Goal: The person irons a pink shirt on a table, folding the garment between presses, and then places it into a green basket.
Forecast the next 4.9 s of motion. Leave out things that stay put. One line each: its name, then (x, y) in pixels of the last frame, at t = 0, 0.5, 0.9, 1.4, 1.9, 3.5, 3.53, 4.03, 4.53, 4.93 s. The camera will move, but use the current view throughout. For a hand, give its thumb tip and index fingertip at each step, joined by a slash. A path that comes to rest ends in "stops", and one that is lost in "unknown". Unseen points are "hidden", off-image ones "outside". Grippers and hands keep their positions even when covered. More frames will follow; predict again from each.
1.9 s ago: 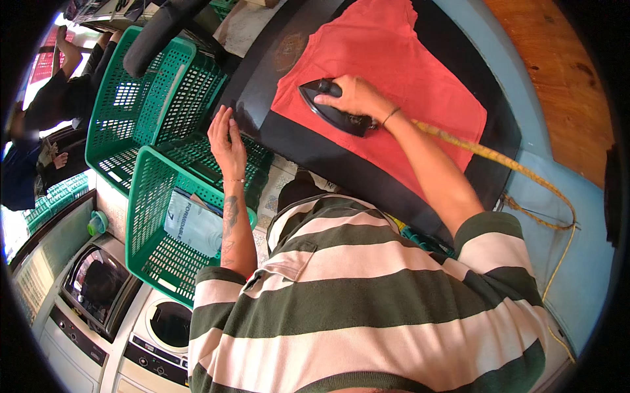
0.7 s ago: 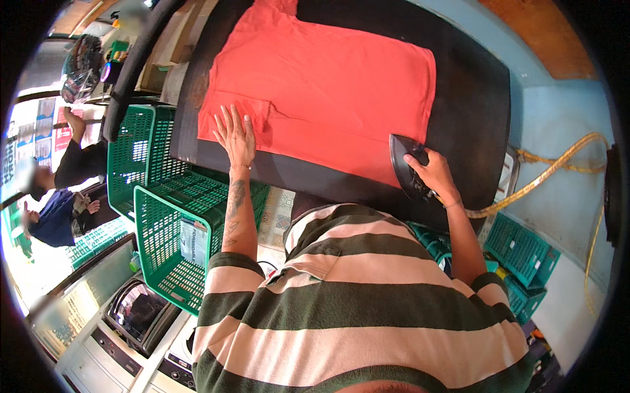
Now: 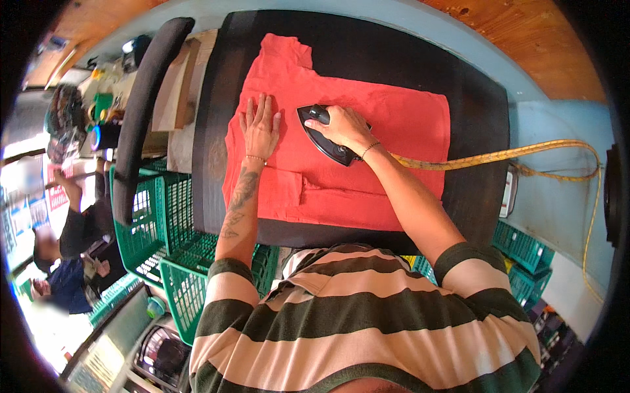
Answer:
black steam iron with yellow hose: (330, 136) (380, 107) (443, 127) (439, 118) (482, 149) (485, 156) stops
left hand: (280, 115)/(269, 96) (284, 98)/(276, 77) (279, 98)/(272, 78) (273, 100)/(266, 79) (273, 99)/(265, 80) (220, 142)/(219, 130) (220, 136)/(218, 124) (226, 128)/(227, 122) (255, 137)/(244, 117) (243, 201)/(252, 189)
right hand: (312, 124)/(327, 120) (368, 88)/(382, 96) (440, 105)/(446, 123) (435, 98)/(442, 112) (491, 131)/(492, 146) (436, 188)/(436, 178) (436, 187)/(436, 177) (444, 150)/(446, 146) (429, 156)/(444, 143) (304, 193)/(291, 189)

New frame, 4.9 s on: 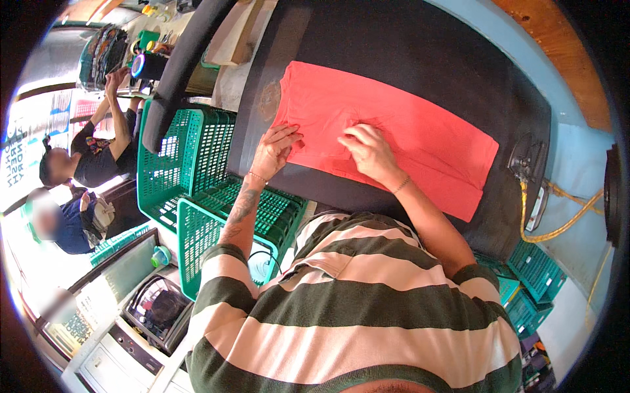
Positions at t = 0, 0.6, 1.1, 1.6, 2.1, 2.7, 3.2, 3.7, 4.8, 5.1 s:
black steam iron with yellow hose: (527, 162) (527, 162) (527, 162) (527, 162) (527, 162) (527, 162) (523, 158) (370, 105) (320, 79) (359, 101)
left hand: (287, 147)/(300, 135) (285, 76)/(297, 87) (294, 88)/(295, 101) (290, 86)/(291, 96) (295, 89)/(292, 91) (334, 105)/(306, 81) (369, 115)/(345, 90) (286, 136)/(275, 119) (284, 150)/(267, 132) (283, 151)/(264, 132)
right hand: (355, 148)/(344, 141) (351, 85)/(349, 87) (353, 93)/(359, 80) (357, 96)/(359, 89) (359, 99)/(362, 89) (415, 104)/(420, 82) (535, 141)/(530, 155) (364, 98)/(370, 86) (300, 64)/(329, 69) (344, 79)/(371, 90)

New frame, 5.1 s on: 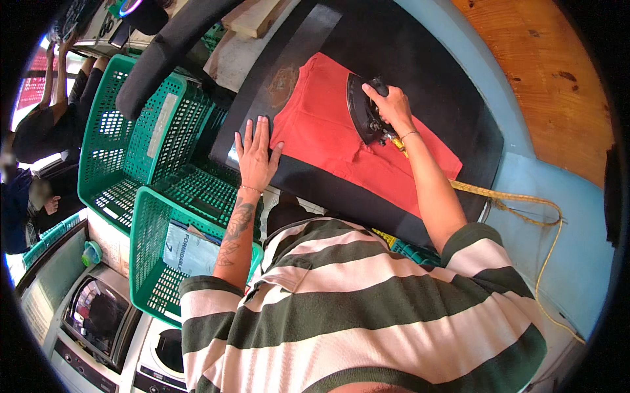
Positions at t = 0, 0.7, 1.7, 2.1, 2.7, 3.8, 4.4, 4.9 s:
pink T-shirt: (364, 142) (364, 142) (364, 142) (364, 142) (364, 142) (379, 153) (361, 136) (360, 139)
black steam iron with yellow hose: (369, 110) (361, 114) (434, 158) (411, 124) (457, 180) (487, 168) stops
left hand: (280, 143)/(264, 119) (269, 157)/(253, 134) (369, 115)/(363, 91) (351, 99)/(342, 78) (368, 100)/(361, 77) (435, 230)/(438, 222) (318, 149)/(303, 143) (316, 153)/(300, 149)
right hand: (364, 87)/(379, 102) (339, 92)/(359, 99) (425, 141)/(426, 139) (394, 112)/(399, 104) (455, 166)/(454, 172) (462, 180)/(464, 176) (356, 78)/(358, 83) (353, 86)/(355, 71)

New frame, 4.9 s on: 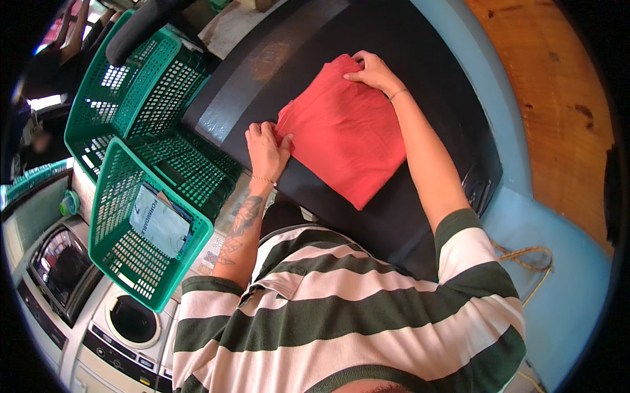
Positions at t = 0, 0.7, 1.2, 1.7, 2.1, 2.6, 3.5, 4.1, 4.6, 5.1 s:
pink T-shirt: (345, 133) (423, 139) (391, 173) (393, 175) (394, 175) (398, 182) (405, 173) (403, 185) stops
black steam iron with yellow hose: (477, 195) (477, 195) (477, 195) (449, 164) (433, 163) (411, 142) (383, 197) (366, 233) (440, 169) (447, 171)
left hand: (290, 135)/(274, 128) (369, 155)/(389, 152) (351, 138)/(344, 134) (385, 114)/(377, 117) (388, 108)/(379, 102) (359, 185)/(364, 177) (340, 206)/(332, 210) (302, 192)/(302, 192) (395, 128)/(397, 107) (381, 126)/(384, 104)
right hand: (347, 74)/(353, 61) (440, 201)/(443, 196) (488, 187)/(492, 190) (453, 154)/(445, 167) (438, 145)/(434, 163) (408, 124)/(412, 132) (366, 187)/(374, 171) (344, 228)/(356, 212) (442, 137)/(443, 158) (450, 143)/(449, 164)

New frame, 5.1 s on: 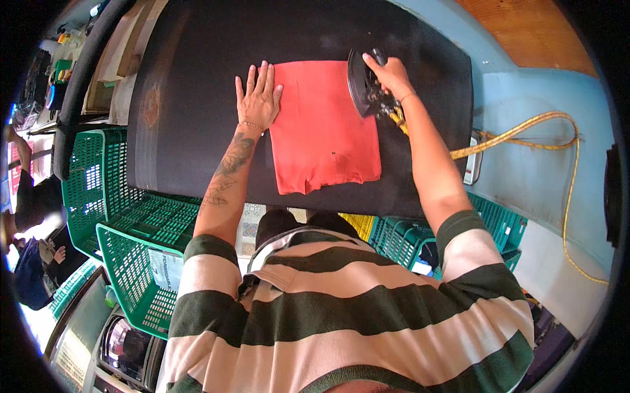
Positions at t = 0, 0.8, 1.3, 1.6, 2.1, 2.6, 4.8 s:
pink T-shirt: (325, 126) (325, 126) (322, 126) (326, 131) (332, 148) (318, 140) (315, 141)
black steam iron with yellow hose: (367, 84) (372, 171) (446, 138) (446, 140) (446, 140) (434, 127) (306, 190)
left hand: (280, 87)/(270, 66) (289, 170)/(274, 148) (281, 146)/(259, 146) (298, 154)/(288, 144) (241, 137)/(261, 123) (333, 184)/(316, 157) (256, 88)/(250, 94)
right hand: (362, 56)/(380, 78) (364, 159)/(375, 158) (422, 120)/(442, 114) (364, 144)/(361, 136) (410, 97)/(395, 97) (439, 101)/(439, 113) (294, 213)/(316, 199)

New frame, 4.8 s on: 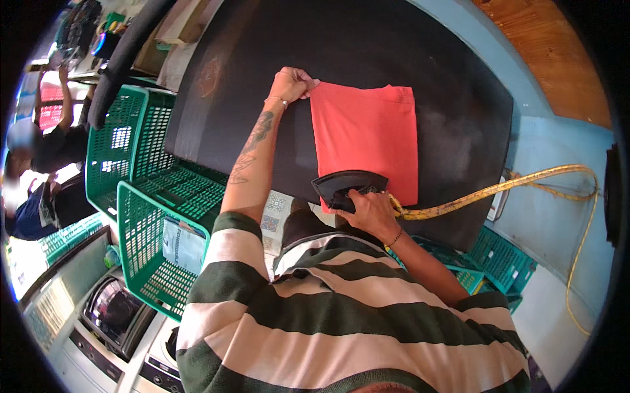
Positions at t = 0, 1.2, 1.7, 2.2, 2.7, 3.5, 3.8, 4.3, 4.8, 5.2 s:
pink T-shirt: (365, 145) (364, 142) (368, 140) (368, 140) (362, 139) (350, 130) (344, 125) (298, 276) (194, 319) (214, 312)
black steam iron with yellow hose: (350, 190) (409, 160) (403, 108) (406, 189) (469, 141) stops
left hand: (319, 81)/(311, 86) (367, 105)/(375, 89) (335, 112)/(327, 89) (328, 167)/(316, 145) (319, 103)/(295, 98) (307, 185)/(303, 169) (321, 161)/(296, 156) (267, 296)/(259, 275) (208, 345)/(198, 334) (210, 330)/(206, 320)
right hand: (334, 209)/(357, 200) (406, 142)/(415, 157) (398, 91)/(408, 103) (401, 186)/(415, 186) (414, 101)/(427, 93) (425, 153)/(418, 138) (390, 137)/(396, 128) (321, 259)/(309, 244) (210, 310)/(200, 301) (210, 295)/(206, 286)

